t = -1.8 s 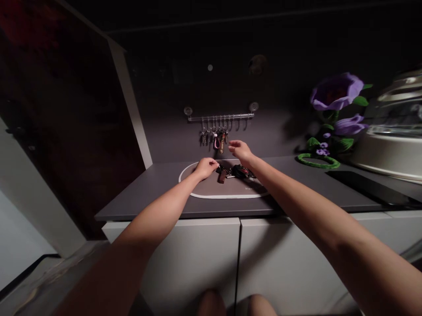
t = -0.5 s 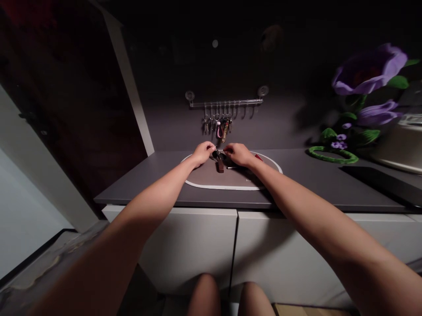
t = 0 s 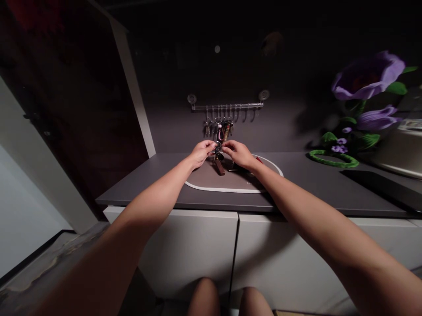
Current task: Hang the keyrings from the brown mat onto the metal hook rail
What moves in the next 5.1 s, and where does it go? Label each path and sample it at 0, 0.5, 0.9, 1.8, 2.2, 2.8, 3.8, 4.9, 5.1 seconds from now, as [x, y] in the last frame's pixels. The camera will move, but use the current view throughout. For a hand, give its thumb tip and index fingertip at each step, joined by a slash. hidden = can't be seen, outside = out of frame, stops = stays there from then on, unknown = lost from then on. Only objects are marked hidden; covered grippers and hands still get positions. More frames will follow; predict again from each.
keyring with brown leather fob: [218, 161] [219, 160] [221, 161] [239, 133] [237, 130] [234, 135] stops
left hand: [217, 143]/[216, 145] [219, 144]/[218, 145] [222, 144]/[220, 145] [222, 150]/[221, 151] [223, 150]/[222, 154] [224, 151]/[222, 154] [222, 156]/[220, 157] [244, 160]/[241, 163] [243, 162]/[241, 163]
right hand: [223, 148]/[221, 147] [221, 147]/[223, 148] [224, 144]/[225, 146] [240, 115]/[241, 118] [240, 113]/[239, 116] [238, 120]/[237, 122] [243, 131]/[242, 128] [250, 151]/[246, 152] [250, 151]/[246, 152]

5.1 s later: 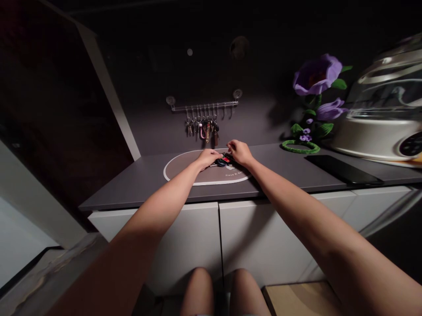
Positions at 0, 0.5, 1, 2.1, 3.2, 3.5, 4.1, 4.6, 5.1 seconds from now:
key bunch with green-black fob: [224, 161] [222, 159] [220, 159] [216, 155] [212, 152] [211, 152] [209, 151] [211, 151] [214, 151]
left hand: [223, 156]/[222, 157] [222, 156]/[219, 154] [222, 154]/[218, 151] [216, 149]/[215, 145] [213, 145]/[215, 141] [212, 145]/[214, 140] [206, 142]/[210, 137] [209, 144]/[211, 137] [213, 144]/[213, 138]
right hand: [228, 146]/[226, 147] [228, 145]/[225, 147] [228, 145]/[225, 146] [224, 146]/[222, 147] [218, 147]/[219, 148] [218, 146]/[219, 148] [218, 148]/[218, 145] [222, 144]/[220, 142] [223, 140]/[224, 141]

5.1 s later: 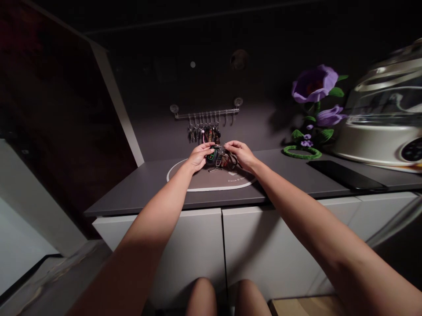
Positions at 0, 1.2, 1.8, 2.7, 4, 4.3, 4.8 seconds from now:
key bunch with green-black fob: [216, 157] [228, 148] [223, 133] stops
left hand: [216, 150]/[215, 144] [218, 151]/[217, 158] [217, 152]/[217, 158] [216, 152]/[217, 158] [217, 155]/[218, 158] [218, 158]/[219, 158] [223, 164]/[222, 164]
right hand: [225, 146]/[226, 147] [229, 129]/[230, 133] [224, 116]/[224, 119] [225, 115]/[224, 116] [227, 125]/[225, 124] [228, 134]/[226, 134] [230, 156]/[228, 157]

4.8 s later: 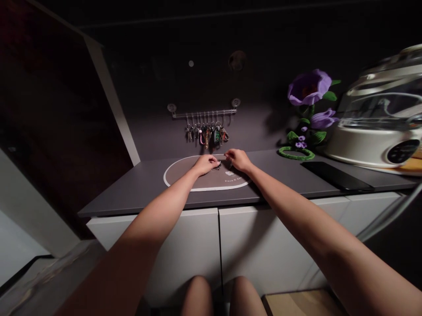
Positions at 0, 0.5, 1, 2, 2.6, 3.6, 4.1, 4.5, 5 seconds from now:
small dark keyring with keys: [218, 164] [217, 165] [215, 167] [218, 158] [222, 153] [226, 133] stops
left hand: [220, 164]/[219, 164] [219, 166]/[221, 164] [221, 163]/[221, 162] [219, 151]/[218, 151] [217, 152]/[216, 156] [217, 157]/[217, 161] stops
right hand: [227, 156]/[224, 157] [227, 156]/[224, 157] [225, 157]/[223, 158] [219, 152]/[221, 153] [225, 141]/[229, 144] [228, 120]/[226, 120] [228, 125]/[228, 126] [228, 127]/[228, 128] [230, 131]/[230, 132]

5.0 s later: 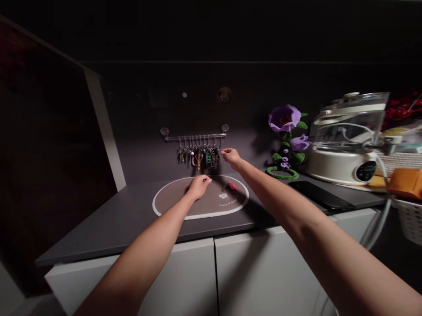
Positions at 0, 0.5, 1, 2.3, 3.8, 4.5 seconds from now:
keyring with red tag: [233, 186] [231, 185] [229, 184] [227, 177] [225, 152] [224, 150]
left hand: [210, 180]/[211, 183] [213, 183]/[214, 184] [214, 185]/[215, 185] [212, 182]/[212, 184] [213, 181]/[213, 182] [209, 185]/[192, 157]
right hand: [221, 153]/[220, 154] [224, 176]/[225, 178] [226, 184]/[229, 186] [224, 169]/[226, 172] [223, 145]/[223, 146] [215, 177]/[226, 154]

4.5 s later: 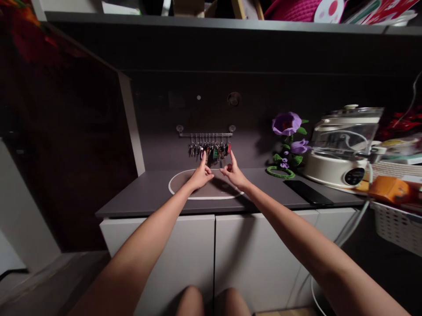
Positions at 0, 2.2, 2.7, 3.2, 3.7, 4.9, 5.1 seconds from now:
key bunch with green-black fob: [216, 153] [213, 148] [212, 138] [210, 176] stops
keyring with red tag: [229, 149] hidden [225, 134] [226, 154] [228, 176] [230, 179] [230, 179]
bunch of keyrings with pink loop and charm: [200, 152] hidden hidden [198, 172] [197, 178] stops
right hand: [220, 170]/[231, 152] [227, 142]/[226, 142] [219, 132]/[218, 129] [219, 159]/[214, 161] [229, 177]/[226, 174] [216, 162]/[218, 181] [223, 162]/[222, 180]

